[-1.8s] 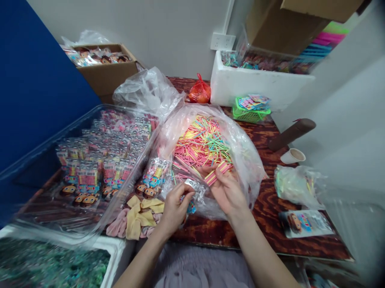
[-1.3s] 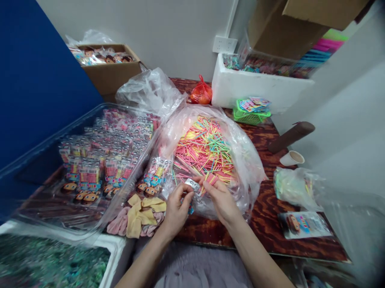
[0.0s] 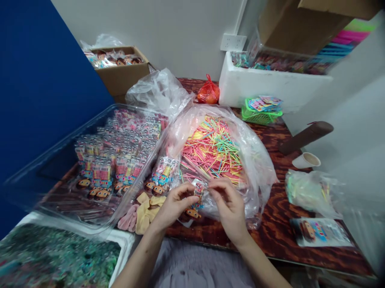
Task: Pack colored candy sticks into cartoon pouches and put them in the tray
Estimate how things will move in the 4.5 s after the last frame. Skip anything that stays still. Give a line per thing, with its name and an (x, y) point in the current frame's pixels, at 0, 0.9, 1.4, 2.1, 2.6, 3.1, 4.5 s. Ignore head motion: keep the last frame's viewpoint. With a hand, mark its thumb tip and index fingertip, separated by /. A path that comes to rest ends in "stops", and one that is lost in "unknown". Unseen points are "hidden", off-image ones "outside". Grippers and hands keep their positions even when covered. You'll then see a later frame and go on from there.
cartoon pouch: (195, 201) (191, 205) (167, 167) (168, 167) (162, 176) stops
cartoon pouch: hidden hidden (197, 203) (197, 203) (197, 203) (197, 203) (202, 197)
bunch of colored candy sticks: hidden hidden hidden hidden (231, 172) (224, 181) (229, 196)
left hand: (198, 198)/(198, 197) (194, 189)/(199, 188) (165, 166)/(167, 167) (173, 175)/(172, 165) (181, 180)/(184, 174) (211, 184)/(207, 165) (195, 191)/(194, 193)
right hand: (213, 190)/(208, 189) (200, 196)/(195, 191) (233, 181)/(226, 179) (229, 182)/(226, 181) (231, 180)/(226, 181) (223, 184)/(221, 189) (224, 194)/(219, 195)

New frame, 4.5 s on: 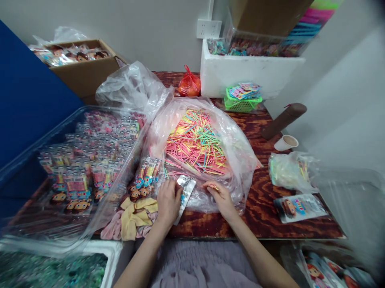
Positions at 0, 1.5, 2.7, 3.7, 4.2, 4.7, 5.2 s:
cartoon pouch: (183, 194) (174, 199) (176, 198) (182, 199) (182, 200) (176, 198) (146, 176)
bunch of colored candy sticks: (213, 188) (211, 191) (217, 171) (202, 164) (193, 178) (181, 192) hidden
left hand: (181, 188)/(179, 190) (171, 180)/(173, 181) (176, 184)/(179, 185) (186, 187)/(189, 192) (185, 188)/(190, 184) (180, 186)/(182, 182) (143, 173)/(144, 168)
right hand: (208, 187)/(204, 188) (207, 190)/(201, 190) (213, 175)/(208, 171) (203, 156)/(198, 158) (187, 178)/(184, 176) (186, 181)/(181, 180) (178, 190)/(174, 191)

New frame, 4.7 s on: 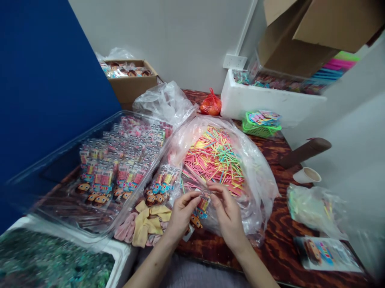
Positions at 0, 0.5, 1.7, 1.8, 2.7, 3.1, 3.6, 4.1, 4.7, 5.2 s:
cartoon pouch: (200, 210) (169, 182) (163, 186) stops
cartoon pouch: hidden (197, 211) (197, 211) (197, 211) (197, 211) (197, 211) (197, 211) (205, 209) (207, 210) (206, 207)
bunch of colored candy sticks: hidden hidden hidden hidden (238, 179) (230, 199) (228, 210) stops
left hand: (202, 198)/(203, 195) (167, 179)/(167, 174) (193, 192)/(196, 187) (194, 194)/(196, 189) (197, 196)/(200, 193) (220, 205)/(223, 193) (204, 204)/(201, 189) (195, 196)/(194, 192) (197, 194)/(199, 187) (195, 188)/(192, 196)
right hand: (212, 195)/(206, 192) (199, 202)/(194, 202) (235, 190)/(233, 189) (234, 191)/(232, 191) (237, 186)/(228, 179) (228, 201)/(224, 200) (225, 208)/(221, 209) stops

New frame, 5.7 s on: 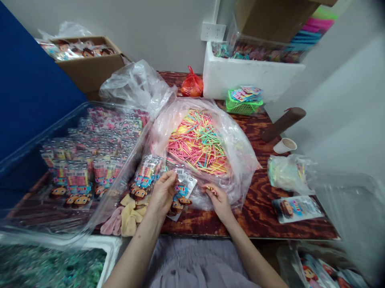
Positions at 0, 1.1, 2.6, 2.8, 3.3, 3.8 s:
cartoon pouch: (182, 189) (191, 196) (189, 203) (191, 204) (188, 200) (174, 200)
bunch of colored candy sticks: (212, 191) (204, 205) (213, 180) (204, 183) (191, 197) hidden
left hand: (178, 174)/(175, 177) (191, 184)/(190, 191) (197, 189)/(196, 203) (197, 189)/(203, 194) (189, 186)/(194, 184) (171, 183)/(175, 187)
right hand: (207, 189)/(202, 188) (197, 210)/(196, 212) (210, 174)/(205, 177) (198, 185)/(194, 174) (197, 189)/(191, 189) (198, 188)/(192, 183)

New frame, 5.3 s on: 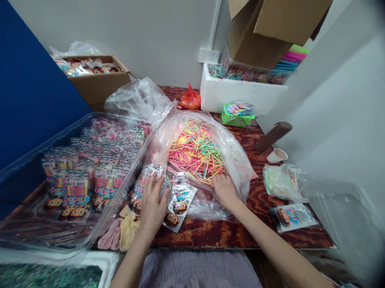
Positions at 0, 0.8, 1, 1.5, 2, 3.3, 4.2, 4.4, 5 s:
cartoon pouch: (148, 181) (144, 189) stops
cartoon pouch: (181, 198) (181, 198) (181, 198) (187, 197) (190, 196) (192, 201) (190, 204) (190, 203) (186, 204)
bunch of colored candy sticks: hidden (214, 177) (214, 186) (213, 198) stops
left hand: (167, 189)/(165, 178) (180, 189)/(180, 180) (191, 191)/(191, 179) (198, 196)/(199, 181) (186, 191)/(177, 181) (183, 190)/(184, 192) (186, 195)/(181, 203) (186, 196)/(184, 204) (182, 194)/(181, 200)
right hand: (217, 184)/(213, 182) (208, 176)/(211, 180) (211, 185)/(209, 187) (208, 197)/(204, 200) stops

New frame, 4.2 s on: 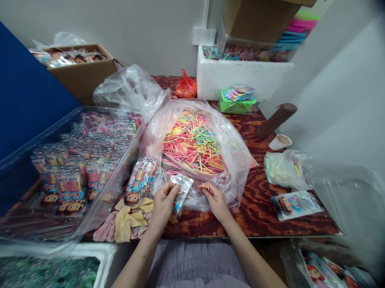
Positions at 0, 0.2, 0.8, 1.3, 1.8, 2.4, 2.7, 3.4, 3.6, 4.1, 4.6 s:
cartoon pouch: (179, 194) (179, 193) (175, 194) (160, 191) (158, 191) (161, 190) (165, 192) (165, 186) (161, 186) (163, 189) (158, 190)
bunch of colored candy sticks: (207, 190) (206, 187) (206, 188) (213, 171) (206, 163) (191, 170) (190, 176) (191, 179) (188, 179) (200, 156) (194, 170)
left hand: (179, 185)/(175, 194) (180, 187)/(178, 195) (176, 185)/(176, 191) (171, 177)/(170, 185) (169, 177)/(172, 184) (177, 178)/(175, 186) (180, 182)/(184, 182) (181, 182)/(182, 183) (174, 183)/(177, 186) (177, 183)/(181, 188) (182, 184)/(187, 187)
right hand: (202, 188)/(199, 189) (203, 188)/(199, 189) (203, 187)/(199, 189) (209, 172)/(207, 174) (205, 166)/(200, 167) (190, 170)/(189, 174) (186, 177)/(189, 182) (188, 181)/(188, 187) (185, 182)/(183, 187) (201, 148)/(198, 150) (190, 165)/(189, 166)

